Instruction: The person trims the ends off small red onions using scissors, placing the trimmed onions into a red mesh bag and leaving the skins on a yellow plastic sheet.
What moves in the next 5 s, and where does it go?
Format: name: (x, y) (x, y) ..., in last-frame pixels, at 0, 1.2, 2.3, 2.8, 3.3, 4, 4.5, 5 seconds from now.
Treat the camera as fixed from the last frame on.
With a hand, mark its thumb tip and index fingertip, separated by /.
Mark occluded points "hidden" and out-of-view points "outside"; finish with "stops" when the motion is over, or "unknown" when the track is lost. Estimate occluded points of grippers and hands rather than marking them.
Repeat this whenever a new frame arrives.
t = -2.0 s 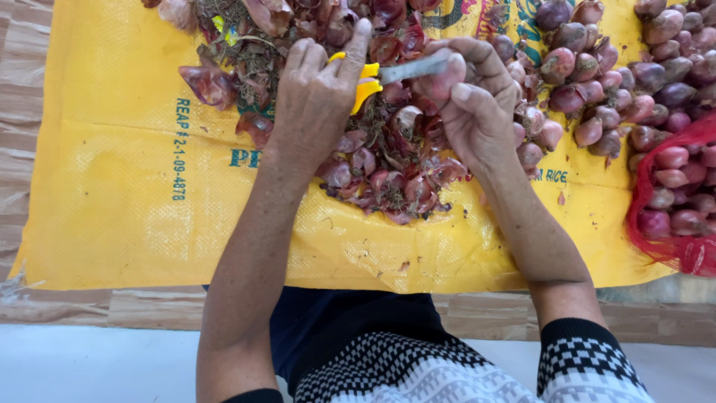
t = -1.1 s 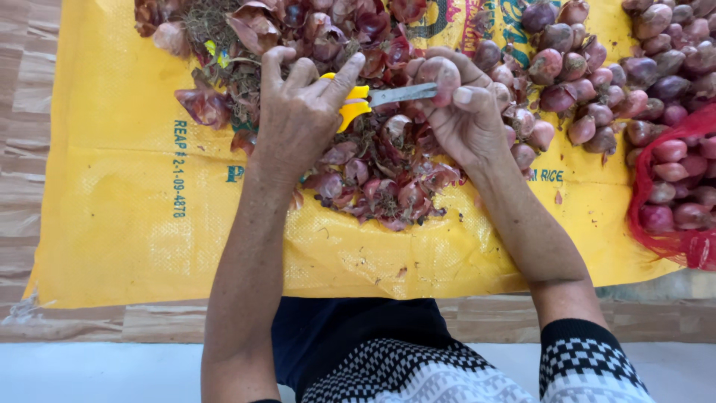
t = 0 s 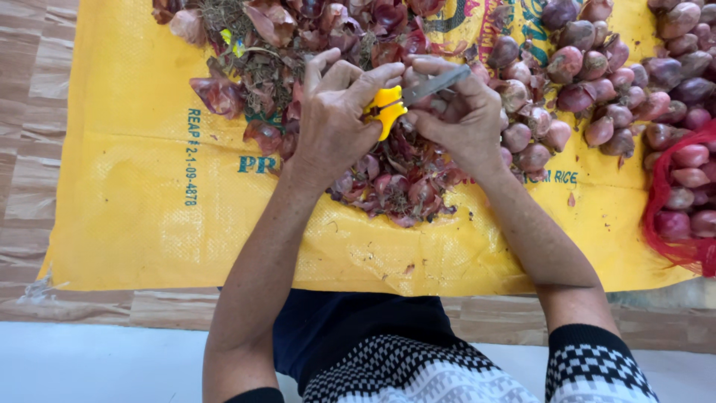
yellow-handled scissors: (403, 97) (377, 78) (396, 86) (411, 119) (413, 99) (411, 112) (391, 76) (390, 70)
pinkish-red onion: (431, 92) (417, 90) (417, 105) (418, 96) (413, 94) (413, 92) (402, 102) (403, 95)
left hand: (387, 101)/(398, 64) (393, 82)/(376, 55) (380, 83)/(374, 51) (405, 103)/(401, 70) (398, 93)/(384, 56) (411, 98)/(395, 59) (376, 79)/(363, 40) (368, 83)/(356, 38)
right hand: (406, 117)/(419, 71) (430, 108)/(432, 68) (403, 129)/(427, 82) (417, 94)/(430, 75) (399, 116)/(431, 84) (410, 109)/(428, 77) (407, 124)/(419, 79) (397, 122)/(412, 72)

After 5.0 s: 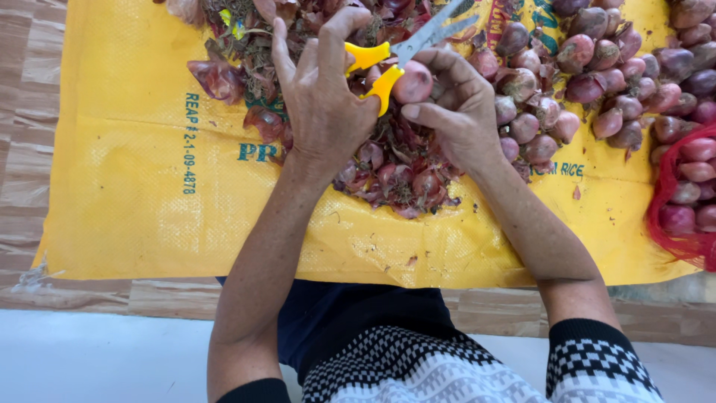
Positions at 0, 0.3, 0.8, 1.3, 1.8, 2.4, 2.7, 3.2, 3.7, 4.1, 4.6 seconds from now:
yellow-handled scissors: (398, 56) (384, 44) (395, 55) (398, 74) (394, 79) (386, 82) (396, 93) (381, 75) (385, 87) (386, 83) (396, 77)
pinkish-red onion: (411, 83) (432, 54) (465, 40) (464, 49) (448, 57) (447, 48) (459, 39) (439, 60) (445, 58) (440, 61) (447, 55)
left hand: (375, 69)/(364, 21) (387, 63)/(350, 15) (395, 68)/(375, 24) (399, 84)/(376, 7) (369, 87)/(381, 14) (359, 79)/(372, 48) (371, 95)/(387, 17) (363, 63)/(369, 22) (359, 63)/(379, 44) (368, 57)/(377, 20) (370, 93)/(379, 9)
right hand: (403, 111)/(420, 59) (435, 74)/(436, 43) (488, 42)/(459, 33) (483, 68)/(462, 25) (463, 83)/(460, 29) (461, 73)/(462, 20) (475, 60)/(474, 9) (457, 81)/(449, 34) (466, 71)/(453, 30) (466, 70)/(461, 45) (465, 74)/(467, 53)

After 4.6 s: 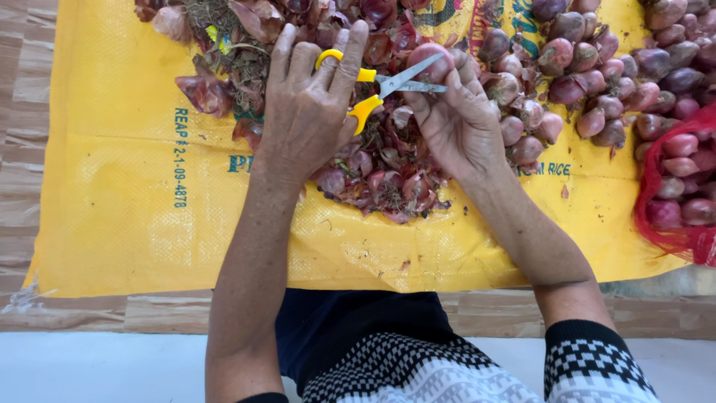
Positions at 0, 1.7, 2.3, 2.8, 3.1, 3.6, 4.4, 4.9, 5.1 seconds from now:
yellow-handled scissors: (381, 87) (371, 98) (375, 98) (373, 89) (374, 87) (380, 88) (336, 53) (322, 52) (342, 52)
pinkish-red onion: (430, 65) (444, 90) (422, 83) (417, 80) (419, 77) (420, 74) (430, 57) (446, 52) (465, 59)
left hand: (357, 103)/(361, 24) (365, 120)/(341, 81) (362, 121)/(352, 58) (372, 85)/(347, 43) (372, 88)/(348, 43) (383, 93)/(352, 43) (334, 61)/(308, 17) (337, 56)/(302, 20) (356, 59)/(326, 20)
right hand: (448, 83)/(449, 62) (451, 97)/(457, 88) (409, 118)/(441, 70) (406, 113)/(438, 74) (407, 107)/(441, 72) (409, 106)/(446, 74) (446, 71)/(439, 29) (476, 35)/(424, 54) (464, 58)/(447, 63)

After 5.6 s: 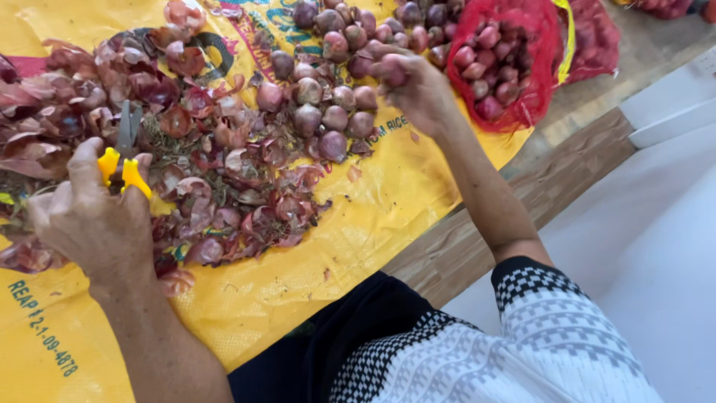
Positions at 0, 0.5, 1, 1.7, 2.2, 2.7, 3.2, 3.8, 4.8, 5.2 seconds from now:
yellow-handled scissors: (124, 154) (134, 157) (127, 155) (286, 172) (158, 109) (162, 133) (197, 141) (213, 145) (204, 154) (210, 154)
dark purple onion: (282, 65) (282, 65) (282, 65) (282, 65) (282, 65) (290, 18) (240, 75) (232, 112) (241, 108) (239, 118)
left hand: (142, 152)/(95, 143) (156, 153)/(106, 144) (154, 144)/(82, 137) (266, 200)/(257, 159) (186, 131)/(133, 84) (186, 152)/(137, 130) (182, 175)/(143, 109) (212, 159)/(163, 110) (175, 157)/(166, 135) (197, 178)/(160, 116)
right hand: (393, 60)/(374, 51) (515, 44)/(513, 40) (511, 58)/(512, 45) (283, 179)/(263, 160) (290, 50)/(312, 49) (289, 6)/outside (253, 69)/(219, 44) (245, 122)/(211, 93) (249, 120)/(224, 87) (253, 129)/(218, 99)

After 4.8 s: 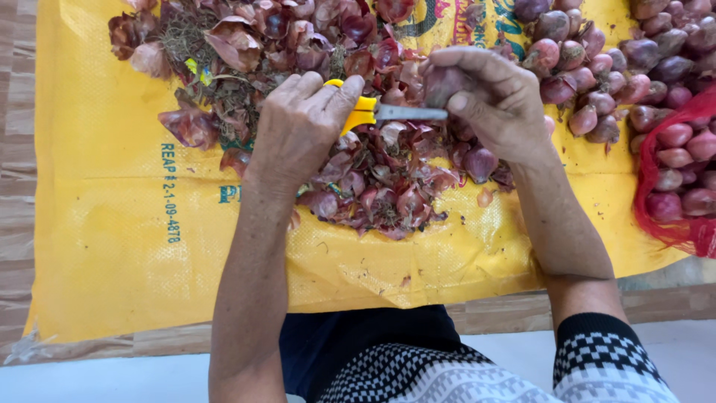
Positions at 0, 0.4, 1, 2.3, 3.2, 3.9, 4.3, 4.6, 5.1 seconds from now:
yellow-handled scissors: (376, 112) (380, 113) (373, 110) (370, 103) (387, 100) (363, 86) (354, 82) (376, 87) (355, 80)
dark purple onion: (444, 87) (438, 99) (445, 95) (445, 82) (434, 84) (437, 71) (400, 109) (397, 116) (421, 91)
left hand: (349, 101)/(355, 76) (352, 128)/(365, 57) (345, 126)/(358, 52) (350, 97)/(353, 59) (403, 137)/(388, 82) (382, 110)/(357, 51) (400, 110)/(383, 70) (387, 97)/(380, 55) (380, 111)/(356, 47)
right hand: (447, 106)/(441, 58) (446, 118)/(432, 69) (456, 102)/(433, 60) (453, 84)/(438, 57) (435, 104)/(448, 63) (452, 84)/(446, 46) (418, 113)/(401, 80) (405, 119)/(403, 85) (442, 95)/(414, 54)

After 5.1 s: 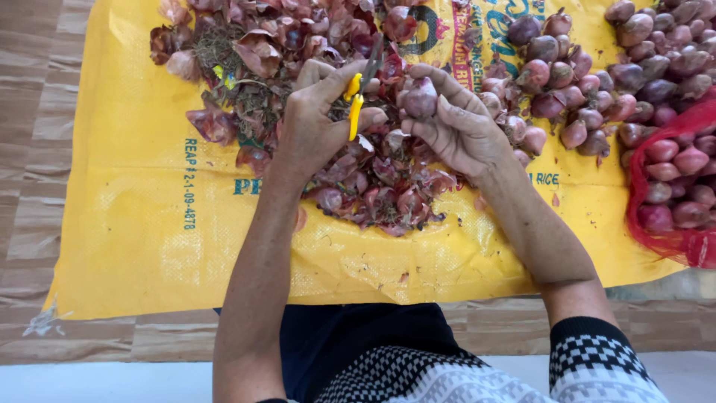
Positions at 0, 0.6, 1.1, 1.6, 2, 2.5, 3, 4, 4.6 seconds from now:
yellow-handled scissors: (361, 87) (382, 109) (364, 84) (388, 105) (385, 109) (384, 106) (351, 78) (341, 89) (414, 142)
dark purple onion: (420, 100) (410, 108) (424, 90) (431, 90) (428, 87) (421, 97) (445, 70) hidden hidden
brownish-purple onion: (518, 160) (518, 160) (518, 160) (518, 160) (518, 160) (518, 160) hidden hidden (533, 148)
left hand: (383, 116)/(363, 59) (388, 103)/(389, 71) (352, 87)/(361, 62) (375, 107)/(382, 71) (367, 109)/(377, 96) (376, 104)/(375, 60) (360, 94)/(348, 59) (354, 104)/(352, 78) (401, 149)/(427, 106)
right hand: (439, 104)/(415, 68) (418, 111)/(412, 91) (438, 103)/(432, 65) (430, 118)/(441, 75) (429, 111)/(446, 71) (417, 122)/(434, 83) (467, 73)/(451, 45) (515, 125)/(512, 120) (568, 145)/(530, 125)

